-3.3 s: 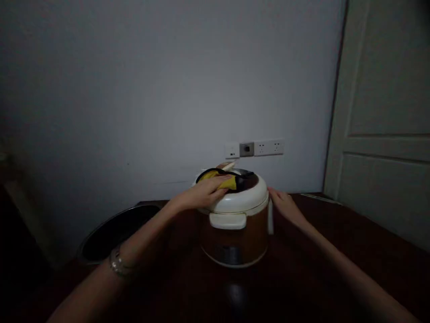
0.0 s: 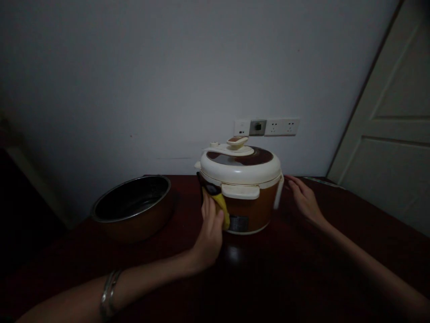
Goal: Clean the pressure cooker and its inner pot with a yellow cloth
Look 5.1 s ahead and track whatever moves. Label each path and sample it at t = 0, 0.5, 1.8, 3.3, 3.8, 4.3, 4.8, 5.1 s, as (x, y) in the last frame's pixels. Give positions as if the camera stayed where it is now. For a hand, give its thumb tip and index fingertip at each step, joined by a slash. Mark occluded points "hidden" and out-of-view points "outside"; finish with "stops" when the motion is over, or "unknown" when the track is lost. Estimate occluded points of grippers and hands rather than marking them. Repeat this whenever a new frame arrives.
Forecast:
yellow cloth with black trim: (216, 203) (251, 216) (278, 191) (248, 224) (238, 211) (226, 213) (227, 219) (236, 209)
left hand: (218, 210)/(217, 191) (249, 229)/(269, 222) (281, 211)/(289, 195) (243, 233)/(262, 226) (229, 220)/(247, 215) (224, 225)/(239, 221) (227, 232)/(242, 227) (238, 221)/(253, 215)
right hand: (289, 182)/(283, 176) (292, 183)/(285, 177) (299, 182)/(287, 180) (300, 189)/(290, 187) (296, 190)/(286, 188) (293, 189)/(285, 188) stops

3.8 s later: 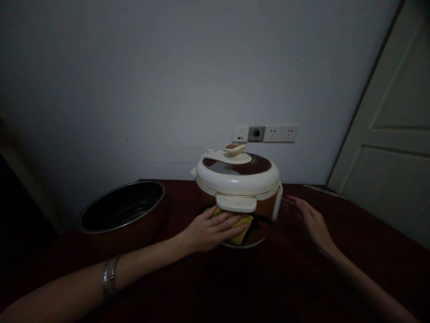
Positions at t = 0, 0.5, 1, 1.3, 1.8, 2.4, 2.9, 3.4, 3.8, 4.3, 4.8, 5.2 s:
yellow cloth with black trim: (234, 224) (222, 225) (223, 231) (232, 222) (258, 223) (270, 207) (280, 202) (265, 236) (227, 236) (216, 230) (198, 190) (201, 228)
left hand: (224, 234)/(244, 229) (219, 239)/(235, 235) (222, 246)/(238, 242) (233, 235)/(250, 229) (259, 236)/(274, 225) (273, 228)/(284, 211) (284, 223)/(289, 208) (271, 257)/(275, 248) (227, 259)/(235, 255) (203, 217)/(208, 214) (189, 171)/(190, 163) (191, 174)/(194, 168)
right hand: (295, 201)/(285, 199) (292, 201)/(284, 199) (289, 201)/(282, 199) (290, 202)/(283, 200) (304, 205)/(299, 191) (311, 211)/(305, 197) (320, 214)/(312, 202) (299, 248)/(283, 238) (255, 278)/(237, 264) (223, 257)/(210, 239) (190, 209)/(186, 196) (204, 244)/(200, 235)

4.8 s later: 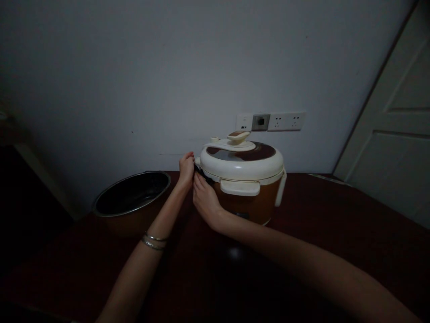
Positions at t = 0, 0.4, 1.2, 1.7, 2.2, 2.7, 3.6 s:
yellow cloth with black trim: (202, 178) (206, 213) (217, 219) (208, 214) (220, 203) (252, 214) (283, 188)
right hand: (195, 195)/(191, 184) (209, 227)/(205, 219) (229, 235)/(218, 227) (218, 229)/(210, 222) (236, 214)/(222, 208) (268, 223)/(253, 224) (267, 208)/(284, 191)

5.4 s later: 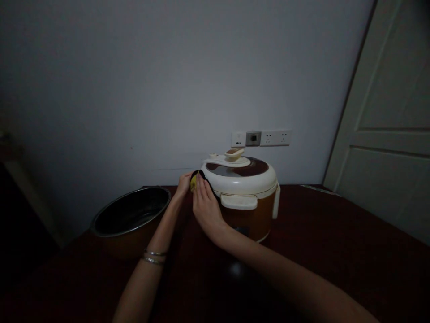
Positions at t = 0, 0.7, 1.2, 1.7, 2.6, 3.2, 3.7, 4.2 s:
yellow cloth with black trim: (196, 181) (199, 222) (221, 230) (218, 225) (282, 200) (277, 223) (270, 192) (200, 173)
right hand: (197, 200)/(194, 183) (203, 237)/(199, 225) (239, 242)/(225, 237) (233, 240)/(221, 235) (277, 215)/(277, 207) (271, 232)/(274, 225) (278, 222)/(271, 198) (202, 188)/(195, 177)

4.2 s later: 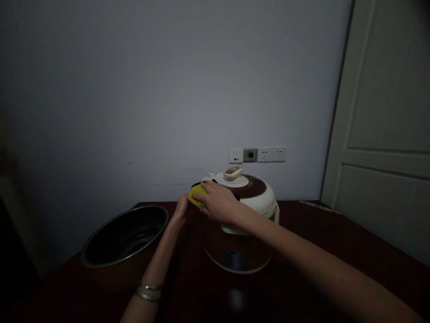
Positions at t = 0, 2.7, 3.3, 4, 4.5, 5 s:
yellow cloth with black trim: (200, 194) (247, 178) (245, 178) (237, 192) (212, 193) (207, 174)
right hand: (202, 210)/(195, 198) (247, 184)/(241, 187) (246, 183)/(238, 184) (246, 172)/(236, 167) (287, 191)/(283, 182) (277, 201)/(270, 196)

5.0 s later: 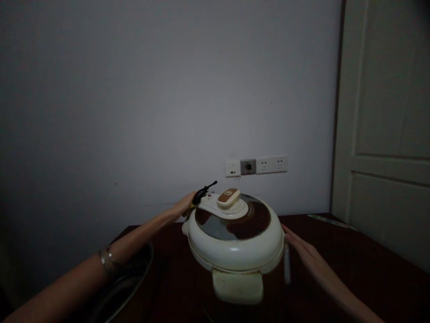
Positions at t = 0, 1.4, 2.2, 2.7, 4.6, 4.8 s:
yellow cloth with black trim: (200, 196) (204, 212) (236, 234) (215, 226) (284, 211) (292, 227)
left hand: (200, 191)/(206, 199) (212, 227)/(221, 213) (202, 227)/(222, 217) (197, 224)/(206, 215) (183, 207)/(195, 208) (183, 206)/(195, 207)
right hand: (285, 234)/(275, 223) (285, 236)/(276, 222) (295, 252)/(281, 231) (226, 237)/(216, 214) (283, 210)/(276, 221) (292, 231)/(280, 232)

